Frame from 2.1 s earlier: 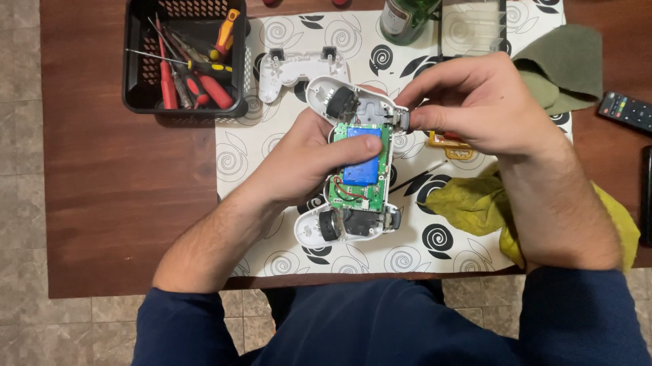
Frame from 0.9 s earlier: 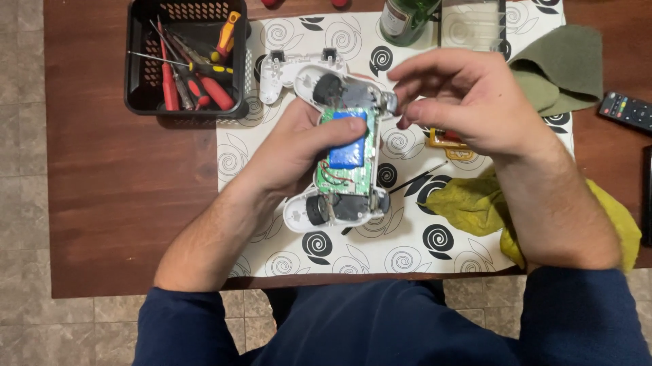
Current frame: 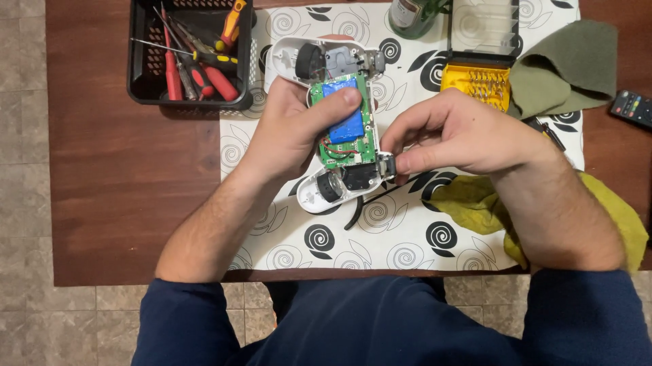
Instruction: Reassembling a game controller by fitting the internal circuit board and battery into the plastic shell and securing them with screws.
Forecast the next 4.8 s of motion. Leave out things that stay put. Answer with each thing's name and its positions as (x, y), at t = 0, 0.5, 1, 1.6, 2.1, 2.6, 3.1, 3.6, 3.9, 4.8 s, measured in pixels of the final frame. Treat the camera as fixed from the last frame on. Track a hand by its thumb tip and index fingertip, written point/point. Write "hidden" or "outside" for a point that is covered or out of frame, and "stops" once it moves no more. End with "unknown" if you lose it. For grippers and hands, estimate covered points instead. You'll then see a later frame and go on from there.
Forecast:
white controller shell with circuit board and blue battery: (343, 120) (344, 119) (334, 85) (354, 88) (379, 98) (384, 105) (379, 106) (373, 55) (379, 32) (374, 50)
left hand: (359, 91)/(361, 66) (357, 90)/(361, 63) (338, 64)/(328, 51) (347, 90)/(320, 59) (346, 126)/(332, 79) (353, 103)/(370, 93) (349, 109)/(363, 105) (356, 79)/(347, 45) (362, 56)/(350, 15) (345, 72)/(354, 32)
right hand: (400, 169)/(382, 152) (406, 164)/(385, 148) (396, 126)/(365, 103) (386, 124)/(378, 107) (420, 107)/(406, 99) (424, 106)/(410, 104) (436, 90)/(409, 81) (409, 106)/(416, 24) (408, 67)/outside (407, 82)/(421, 39)

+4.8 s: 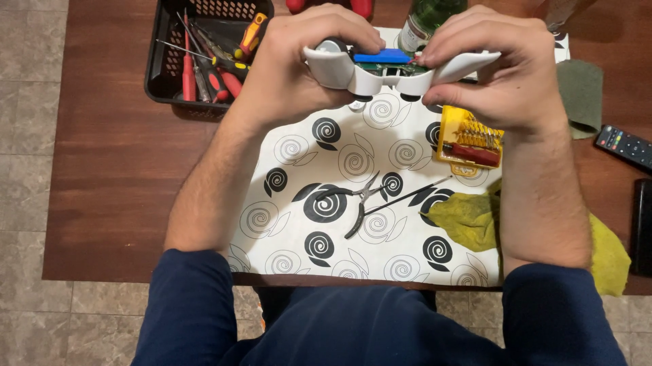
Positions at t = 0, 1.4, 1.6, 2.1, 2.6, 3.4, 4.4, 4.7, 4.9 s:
white controller shell with circuit board and blue battery: (390, 67) (390, 71) (387, 64) (399, 66) (402, 64) (389, 58) (368, 109) (363, 147) (363, 151)
left hand: (362, 85)/(375, 49) (372, 92)/(368, 77) (361, 72)/(368, 71) (372, 72)/(384, 73) (377, 68)/(388, 69) (332, 59)/(367, 7) (354, 110)/(350, 96) (349, 148)/(346, 134) (348, 149)/(345, 136)
right hand: (417, 98)/(432, 61) (413, 112)/(424, 88) (538, 14)/outside (427, 77)/(422, 25) (424, 84)/(419, 41) (414, 75)/(403, 54) (388, 121)/(387, 84) (378, 154)/(379, 119) (373, 163)/(382, 127)

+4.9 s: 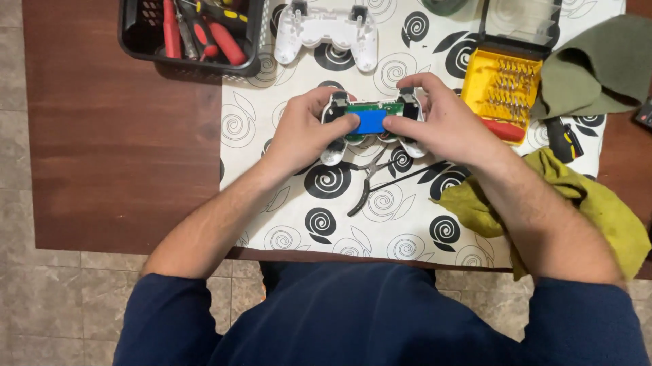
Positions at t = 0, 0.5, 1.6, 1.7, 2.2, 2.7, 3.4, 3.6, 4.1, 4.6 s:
white controller shell with circuit board and blue battery: (372, 120) (368, 123) (374, 121) (380, 119) (377, 159) (387, 178) (363, 129) (370, 139) (371, 150) (368, 143)
left hand: (355, 118)/(353, 103) (350, 121)/(347, 104) (352, 120)/(353, 106) (321, 102)/(339, 76) (372, 161)/(380, 149) (376, 186)/(388, 187) (360, 147)/(365, 144) (364, 161)/(370, 156) (364, 176)/(371, 168) (367, 157)/(359, 161)
right hand: (383, 135)/(395, 93) (380, 125)/(392, 91) (384, 121)/(389, 91) (391, 116)/(392, 91) (391, 145)/(378, 118) (388, 156)/(371, 122) (397, 128)/(398, 126) (393, 166)/(382, 155) (397, 181)/(377, 169) (402, 164)/(385, 155)

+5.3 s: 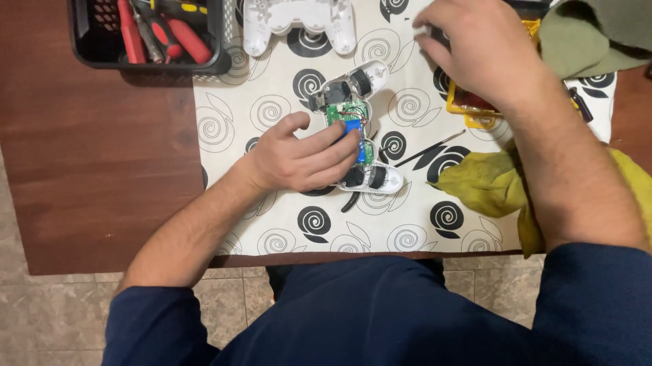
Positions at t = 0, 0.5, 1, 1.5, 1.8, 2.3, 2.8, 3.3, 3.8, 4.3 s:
white controller shell with circuit board and blue battery: (351, 132) (372, 109) (367, 77) (375, 89) (375, 94) (377, 96) (373, 88) stops
left hand: (350, 153)/(354, 151) (367, 121)/(367, 126) (369, 104)/(369, 105) (370, 123)/(373, 121) (370, 120)/(373, 122) (371, 119)/(374, 122) (366, 109)/(370, 115) stops
right hand: (422, 39)/(422, 24) (414, 47)/(413, 42) (440, 25)/(428, 29) (417, 104)/(412, 96) (416, 105)/(413, 102) (412, 109)/(416, 112) (405, 106)/(406, 91) (402, 98)/(418, 86) (390, 95)/(415, 89) (396, 95)/(424, 93)

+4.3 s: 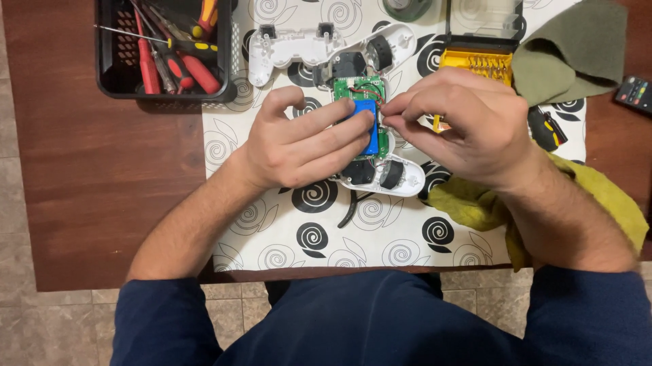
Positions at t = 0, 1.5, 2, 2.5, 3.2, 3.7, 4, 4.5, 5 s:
white controller shell with circuit board and blue battery: (363, 115) (439, 172) (469, 166) (538, 153) (482, 147) (374, 143) (349, 139) (331, 140) (335, 139)
red and black screwdriver: (543, 123) (543, 123) (543, 123) (553, 124) (569, 126) (511, 115) (437, 112) (406, 112) (405, 113)
left hand: (359, 134)/(362, 137) (434, 192)/(432, 189) (460, 187)/(460, 183) (532, 164)/(528, 167) (475, 157)/(473, 162) (368, 158)/(375, 160) (345, 158)/(354, 154) (327, 160)/(337, 156) (334, 155)/(342, 153)
right hand: (383, 119)/(407, 118) (468, 183)/(460, 181) (512, 157)/(508, 156) (557, 143)/(540, 124) (580, 134)/(573, 127) (519, 121)/(567, 79) (439, 110)/(462, 76) (410, 112)/(426, 79) (410, 116)/(424, 84)

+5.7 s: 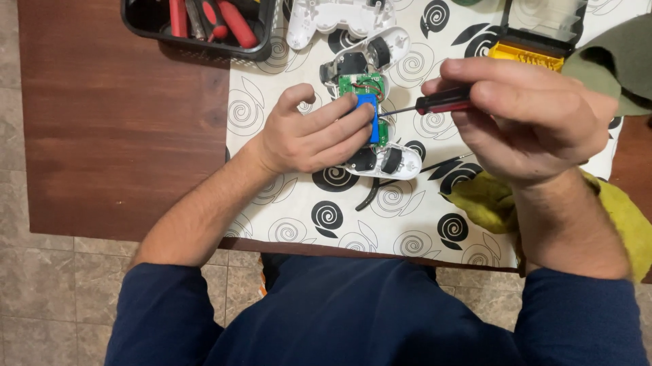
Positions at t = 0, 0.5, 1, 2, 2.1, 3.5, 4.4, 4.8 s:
red and black screwdriver: (438, 103) (437, 107) (434, 107) (429, 113) (429, 111) (437, 104) stops
right hand: (451, 109)/(482, 94) (450, 115)/(484, 102) (435, 134)/(473, 116) (446, 104)/(441, 108) (440, 112)/(445, 102) (441, 97)/(456, 75) (433, 120)/(482, 85) (451, 114)/(471, 90)

